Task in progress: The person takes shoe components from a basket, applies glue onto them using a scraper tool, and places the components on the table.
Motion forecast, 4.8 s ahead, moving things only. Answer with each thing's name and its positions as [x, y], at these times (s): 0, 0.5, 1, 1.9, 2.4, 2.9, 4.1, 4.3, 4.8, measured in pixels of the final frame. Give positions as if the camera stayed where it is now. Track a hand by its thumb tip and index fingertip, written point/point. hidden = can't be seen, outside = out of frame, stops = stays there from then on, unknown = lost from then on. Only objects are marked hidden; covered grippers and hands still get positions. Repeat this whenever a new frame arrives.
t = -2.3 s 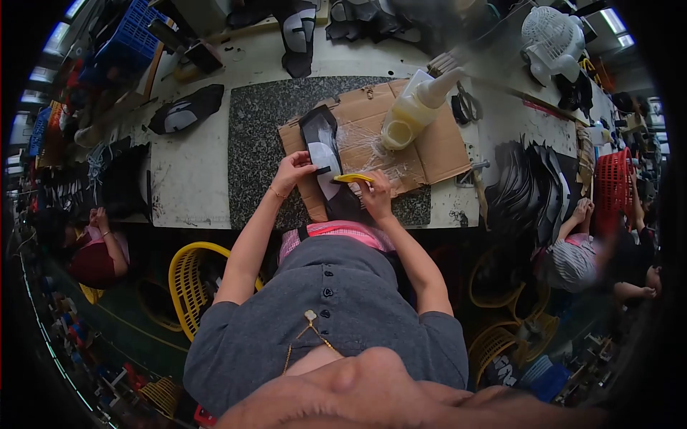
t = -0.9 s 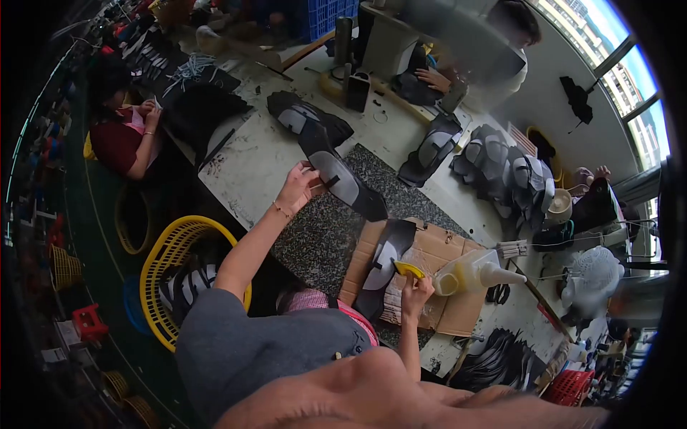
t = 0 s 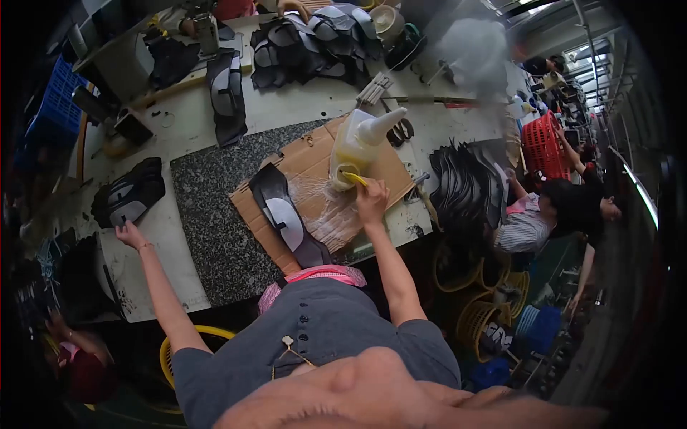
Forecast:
yellow glue scraper: [354, 178] [370, 176] stops
left hand: [127, 218]/[119, 221] [245, 220]/[245, 224] [296, 210]/[288, 209] [343, 217]/[335, 215] [350, 216]/[343, 213] [353, 216]/[346, 212] [361, 219]/[355, 215] [368, 229]/[363, 224] unknown
right hand: [360, 182]/[364, 184] [366, 190]/[371, 198] [507, 294]/[508, 297] outside [549, 392]/[549, 393] [541, 385]/[540, 386] [534, 383]/[532, 384] [534, 380]/[532, 380] [521, 373]/[522, 364]

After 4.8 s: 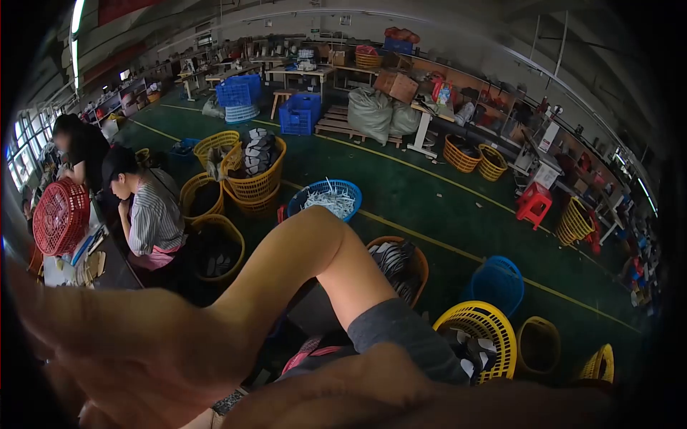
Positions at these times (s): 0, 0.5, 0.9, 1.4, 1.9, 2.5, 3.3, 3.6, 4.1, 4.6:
right hand: [162, 330]/[160, 325] outside [231, 408]/[229, 407] outside outside outside outside outside outside outside

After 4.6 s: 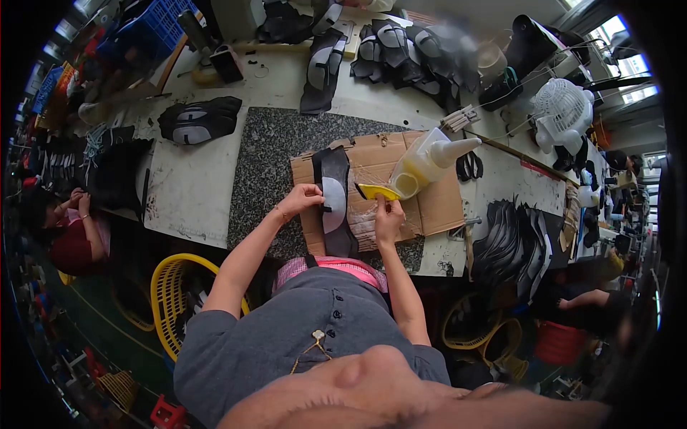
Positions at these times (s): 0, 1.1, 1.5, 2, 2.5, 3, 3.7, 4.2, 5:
yellow glue scraper: [377, 192] [391, 211] [411, 191] [345, 163] [352, 189] [372, 254] [345, 208] [362, 213] [370, 209]
black and grey shoe piece: [334, 202] [194, 134] stops
black and grey shoe piece: hidden [332, 206] [332, 206] [331, 207] [331, 208] [331, 209] [331, 203] [334, 207] [195, 196]
left hand: [325, 199]/[321, 200] [180, 147]/[177, 148] [175, 149]/[177, 147] [314, 203]/[309, 195] [321, 209]/[315, 195] [318, 206]/[314, 193] [304, 184]/[316, 194] [329, 205]/[324, 209] [186, 204]/[187, 204]
right hand: [380, 194]/[380, 198] [397, 217]/[397, 218] [419, 199]/[421, 200] [352, 169]/[352, 166] [359, 193]/[360, 193] [379, 251]/[375, 246] [353, 209]/[356, 211] [369, 216]/[370, 213] [373, 212]/[378, 214]

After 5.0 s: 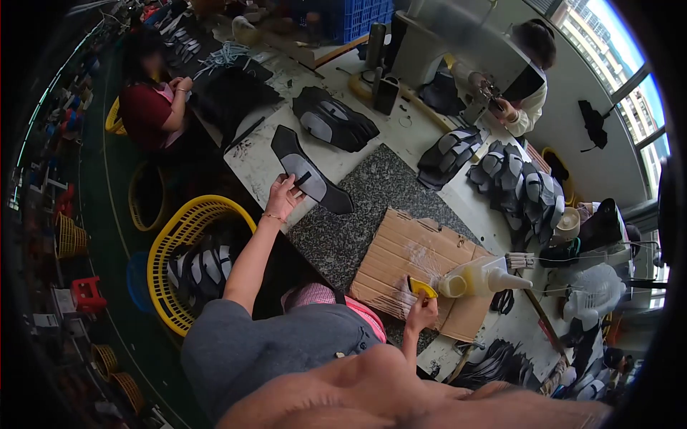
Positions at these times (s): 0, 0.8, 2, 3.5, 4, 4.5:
yellow glue scraper: [422, 287] [469, 295] stops
black and grey shoe piece: [306, 176] [318, 132] stops
stack of black and grey shoe pieces: [449, 157] [449, 157] [455, 152] [472, 168] [458, 155] [467, 156]
black and grey shoe piece: hidden hidden hidden [410, 163] [468, 149] [470, 154]
left hand: [292, 176]/[291, 176] [295, 131]/[297, 129] [425, 168]/[432, 149] [415, 168]/[408, 144] [462, 159]/[471, 142] [455, 163]/[457, 144]
right hand: [425, 291]/[425, 295] [468, 301]/[465, 306] [445, 159]/[446, 164] [466, 176]/[466, 180] [449, 174]/[453, 172] [452, 189]/[466, 186]

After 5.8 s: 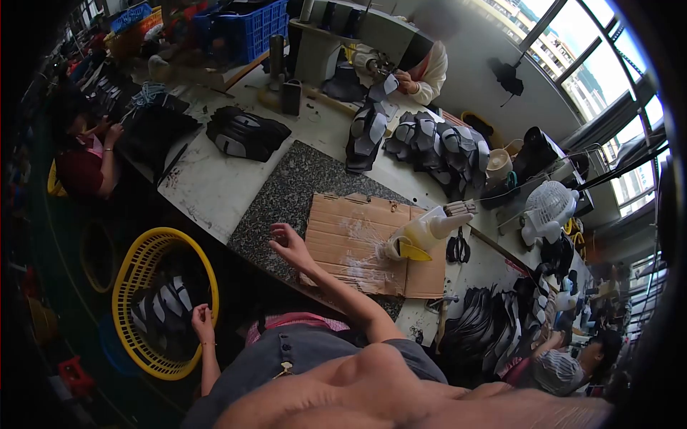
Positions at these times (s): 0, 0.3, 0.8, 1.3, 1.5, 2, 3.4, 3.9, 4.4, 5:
stack of black and grey shoe pieces: [366, 136] [366, 136] [369, 132] [302, 240] [285, 229] [286, 223] [327, 238] [349, 220] [345, 230] [331, 242]
left hand: [205, 307]/[206, 305] [231, 308]/[232, 305] [247, 311]/[245, 307] [295, 253]/[302, 199] [283, 229]/[274, 208] [253, 199]/[246, 184] [323, 249]/[317, 250] [333, 251]/[313, 222] [328, 238]/[317, 223] [343, 240]/[324, 216]
right hand: [273, 241]/[277, 225] [357, 157]/[384, 161] [358, 144]/[372, 144] [337, 231]/[306, 207] [301, 194]/[302, 168] [284, 240]/[301, 231] [341, 240]/[343, 241] [374, 254]/[373, 241] [350, 260]/[359, 260] [333, 276]/[347, 265]

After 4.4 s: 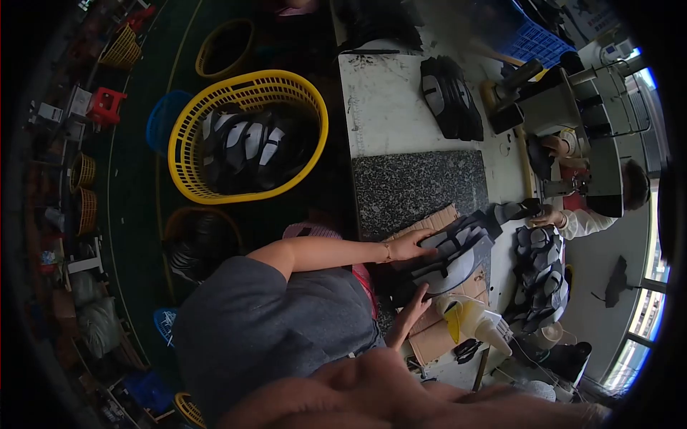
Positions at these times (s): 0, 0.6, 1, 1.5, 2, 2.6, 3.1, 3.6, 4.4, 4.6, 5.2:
yellow glue scraper: [454, 321] [454, 321] [455, 326] [458, 281] [464, 255] [430, 289] [408, 307] [398, 307] [413, 280] [457, 278] [459, 274]
stack of black and grey shoe pieces: [447, 261] [421, 249] stops
left hand: [434, 253]/[437, 232] [434, 261]/[442, 229] [429, 256]/[436, 234] [422, 259]/[425, 237] stops
right hand: [424, 283]/[424, 286] [399, 277]/[414, 280] [452, 326]/[450, 330] [457, 286]/[454, 286] [465, 261]/[464, 259] [432, 292]/[434, 289] [403, 314]/[411, 307] [397, 312]/[403, 306] [418, 287]/[424, 278] [453, 284]/[455, 282] [460, 276]/[458, 278]

